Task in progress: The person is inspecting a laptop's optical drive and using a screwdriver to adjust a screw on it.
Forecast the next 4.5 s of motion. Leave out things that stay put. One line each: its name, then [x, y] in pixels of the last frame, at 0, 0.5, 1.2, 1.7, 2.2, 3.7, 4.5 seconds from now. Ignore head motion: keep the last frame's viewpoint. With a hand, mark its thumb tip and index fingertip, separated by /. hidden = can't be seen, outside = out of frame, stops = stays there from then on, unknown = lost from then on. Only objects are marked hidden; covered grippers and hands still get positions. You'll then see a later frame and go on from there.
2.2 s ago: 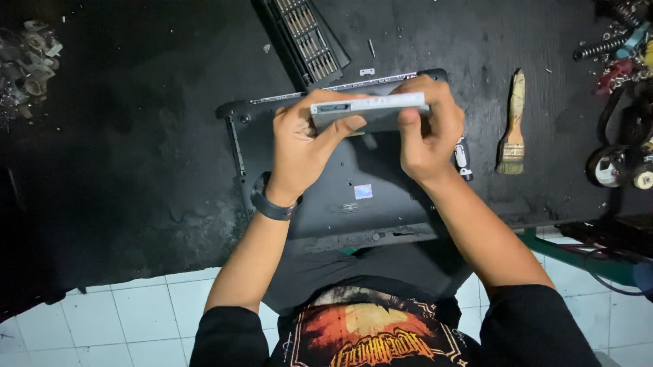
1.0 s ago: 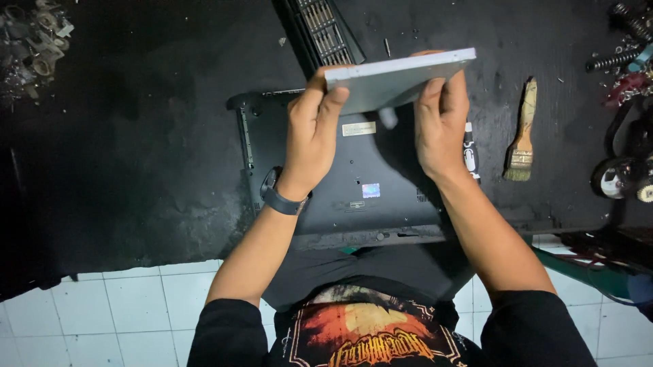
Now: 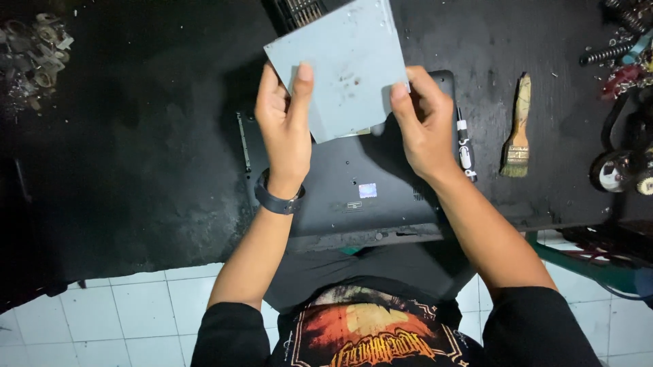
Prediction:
silver laptop optical drive: [342, 71] [353, 71] [382, 97] [377, 106] [377, 106] [402, 85] [382, 70]
left hand: [304, 72]/[307, 57] [318, 72]/[325, 58] [361, 102]/[351, 88] [366, 117]/[357, 99] [364, 108]/[355, 92] [355, 97]/[338, 100] [324, 76]/[341, 66]
right hand: [397, 87]/[383, 87] [383, 140]/[392, 99] [437, 111]/[408, 82] [432, 111]/[406, 96] [408, 133]/[417, 90] [444, 73]/[444, 74] [460, 69]/[412, 65]

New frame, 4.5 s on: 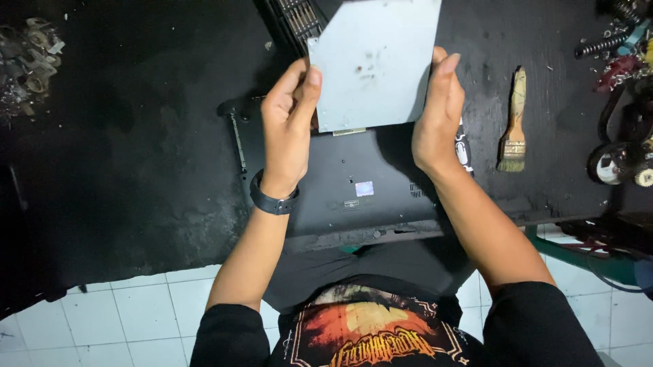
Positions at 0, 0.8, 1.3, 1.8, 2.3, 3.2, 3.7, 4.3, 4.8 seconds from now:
silver laptop optical drive: [373, 66] [374, 65] [371, 62] [384, 53] [377, 50] [382, 64] [382, 64] [357, 97] [356, 98]
left hand: [315, 74]/[332, 63] [311, 75]/[328, 43] [314, 77]/[326, 52] [336, 90]/[346, 55] [337, 85]/[341, 59] [376, 150]/[350, 66] [375, 146]/[348, 67] [383, 167]/[349, 111] [385, 165]/[347, 115]
right hand: [451, 64]/[404, 61] [447, 67]/[411, 74] [415, 69]/[404, 87] [428, 61]/[410, 70] [404, 72]/[405, 71] [410, 64]/[381, 77] [410, 62]/[381, 80] [378, 98]/[347, 102] [377, 98]/[347, 105]

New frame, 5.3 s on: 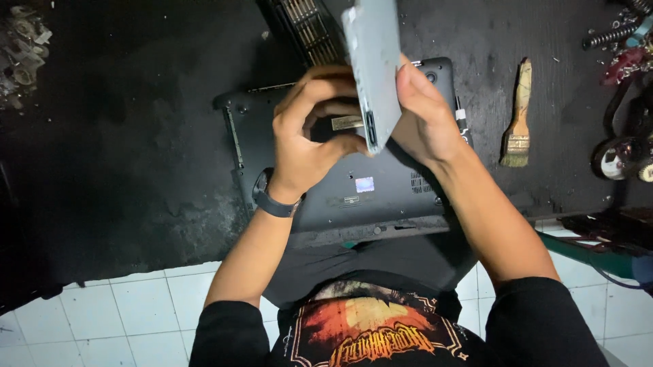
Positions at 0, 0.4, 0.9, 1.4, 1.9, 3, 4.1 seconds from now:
silver laptop optical drive: [375, 69] [365, 65] [371, 96] [362, 103] [379, 80] [369, 74] [271, 33]
black and white screwdriver: [462, 124] [462, 124] [462, 124] [462, 124] [462, 124] [462, 124] [477, 129]
left hand: [374, 145]/[357, 92] [303, 83]/[315, 62] [373, 116]/[363, 88] [368, 114]/[356, 99] [348, 93]/[342, 74] [343, 78]/[344, 71] [243, 59]/[235, 34]
right hand: [400, 73]/[358, 59] [400, 65]/[408, 27] [384, 91]/[393, 84] [380, 96]/[382, 94] [411, 74]/[410, 62] [412, 60]/[395, 59] [480, 145]/[498, 155]

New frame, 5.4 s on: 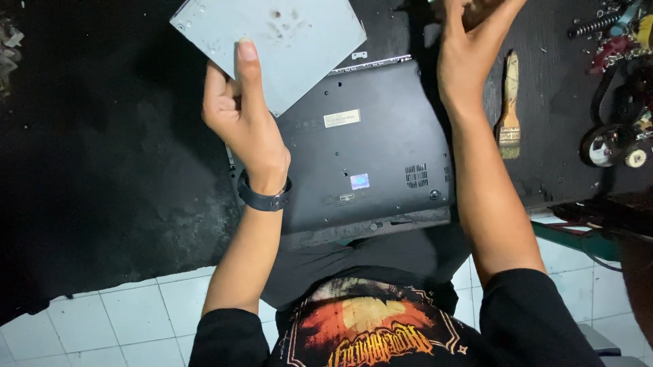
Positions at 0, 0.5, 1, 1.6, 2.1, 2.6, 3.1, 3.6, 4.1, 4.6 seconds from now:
silver laptop optical drive: [271, 33] [273, 34] [274, 34] [275, 34] [276, 35] [277, 36] [334, 79] [358, 96] [364, 101] [367, 102]
black and white screwdriver: hidden [427, 4] [426, 4] [423, 4] [424, 4] [423, 5] outside [437, 9] stops
left hand: [245, 56]/[237, 32] [246, 54]/[245, 38] [248, 56]/[245, 38] [249, 56]/[240, 34] [250, 56]/[248, 39] [248, 54]/[250, 39] [302, 62]/[290, 33] [346, 81]/[338, 43] [358, 87]/[348, 77] [343, 79]/[331, 90]
right hand: outside outside outside outside outside outside outside [437, 24]/outside stops

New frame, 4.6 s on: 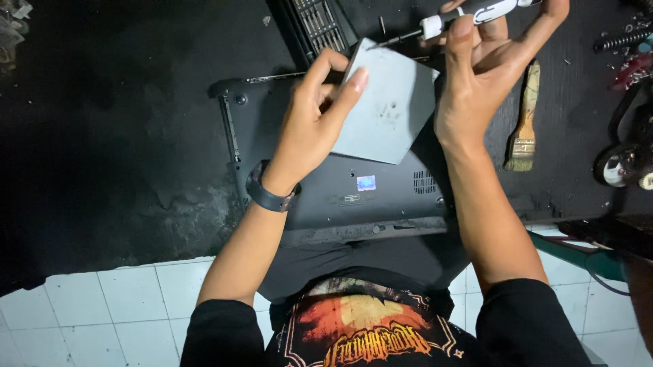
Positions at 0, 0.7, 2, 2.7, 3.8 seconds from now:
black and white screwdriver: [464, 16] [446, 28] [441, 29] [437, 28] [442, 29]
left hand: [362, 78]/[348, 89] [363, 80]/[354, 101] [362, 79]/[358, 97] [362, 80]/[356, 97] [362, 81]/[350, 100]
right hand: [466, 26]/outside [437, 36]/outside [429, 31]/outside [426, 31]/outside [432, 31]/outside

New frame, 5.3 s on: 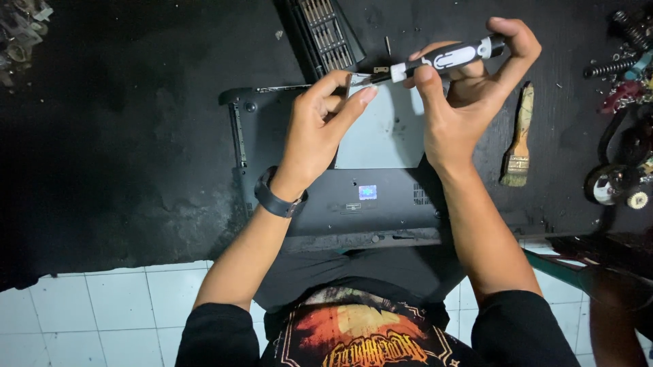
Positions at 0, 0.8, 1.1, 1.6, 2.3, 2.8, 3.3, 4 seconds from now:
black and white screwdriver: [439, 60] [436, 63] [437, 70] [437, 61] [436, 80] [437, 69] [443, 61] [440, 65]
left hand: [370, 93]/[366, 103] [370, 95]/[362, 105] [370, 95]/[364, 103] [370, 94]/[361, 106] [369, 96]/[359, 107] [371, 95]/[364, 103] [359, 96]/[364, 98] [357, 82]/[359, 105]
right hand: [426, 67]/[489, 35] [419, 62]/[486, 41] [418, 64]/[486, 49] [423, 60]/[484, 39] [416, 75]/[492, 63] [423, 67]/[493, 43] [430, 60]/[498, 34] [431, 60]/[492, 29]

